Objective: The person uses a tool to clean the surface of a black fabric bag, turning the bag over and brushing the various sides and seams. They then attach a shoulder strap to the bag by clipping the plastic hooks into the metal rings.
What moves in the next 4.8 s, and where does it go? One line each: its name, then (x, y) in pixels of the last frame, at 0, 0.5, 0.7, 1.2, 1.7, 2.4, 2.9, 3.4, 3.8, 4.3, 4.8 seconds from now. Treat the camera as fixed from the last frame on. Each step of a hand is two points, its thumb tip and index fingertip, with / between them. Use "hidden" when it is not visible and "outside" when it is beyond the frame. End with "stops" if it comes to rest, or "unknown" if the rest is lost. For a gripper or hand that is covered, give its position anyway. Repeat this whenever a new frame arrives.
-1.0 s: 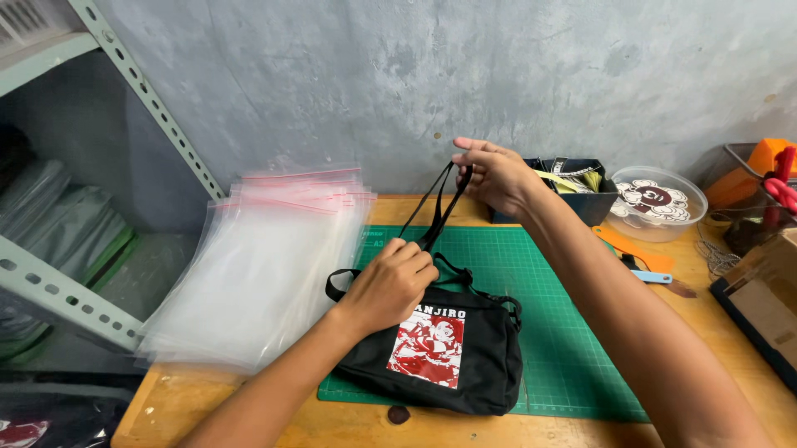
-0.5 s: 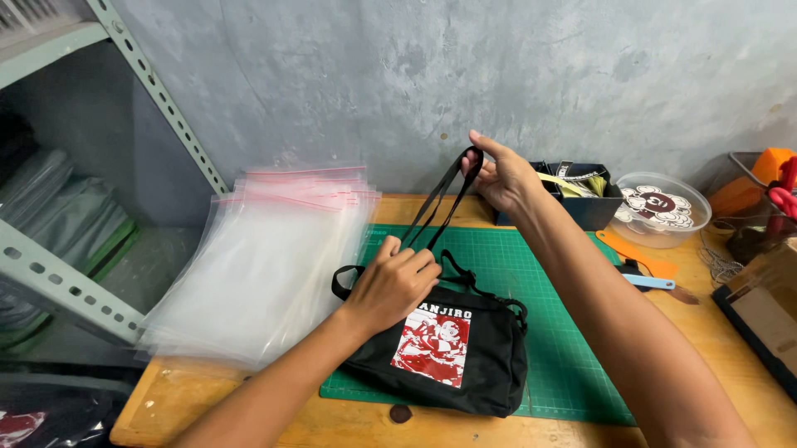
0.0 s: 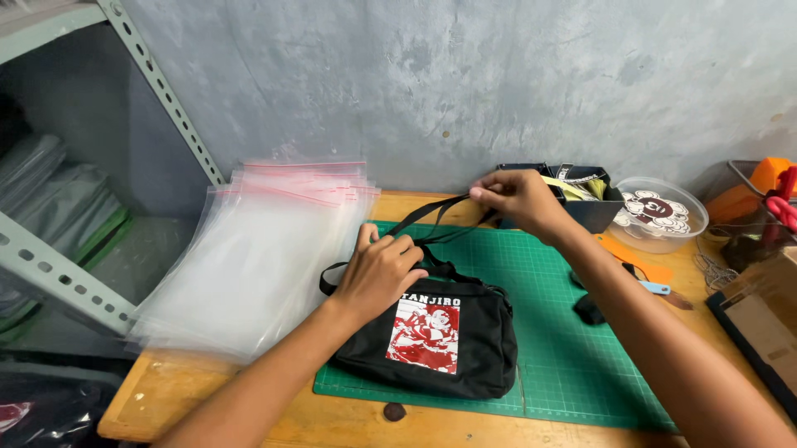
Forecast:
black shoulder strap: (438, 214) (441, 229) (439, 236) (434, 235) (426, 234) (427, 229) (430, 231) (431, 249) (415, 226) (425, 241) (425, 242)
left hand: (423, 271)/(418, 259) (406, 250)/(409, 244) (403, 254)/(407, 244) (407, 263)/(404, 246) (407, 249)/(400, 241) (393, 257)/(388, 251) (395, 259)/(390, 253) (393, 259)/(391, 252) (393, 259)/(392, 255) (390, 253)/(390, 250) (390, 259)/(386, 253)
right hand: (470, 197)/(470, 187) (472, 258)/(459, 215) (469, 247)/(463, 234) (458, 247)/(454, 233) (452, 244)/(457, 241) (463, 257)/(469, 249) (459, 258)/(463, 243) (474, 254)/(474, 251) (453, 251)/(418, 216) (456, 258)/(464, 254) (455, 262)/(472, 251)

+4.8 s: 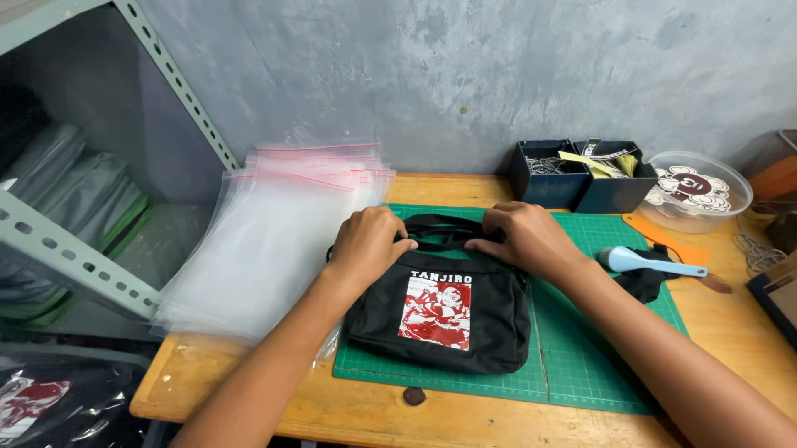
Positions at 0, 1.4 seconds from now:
right hand: (473, 246)/(491, 235) (494, 238)/(503, 232)

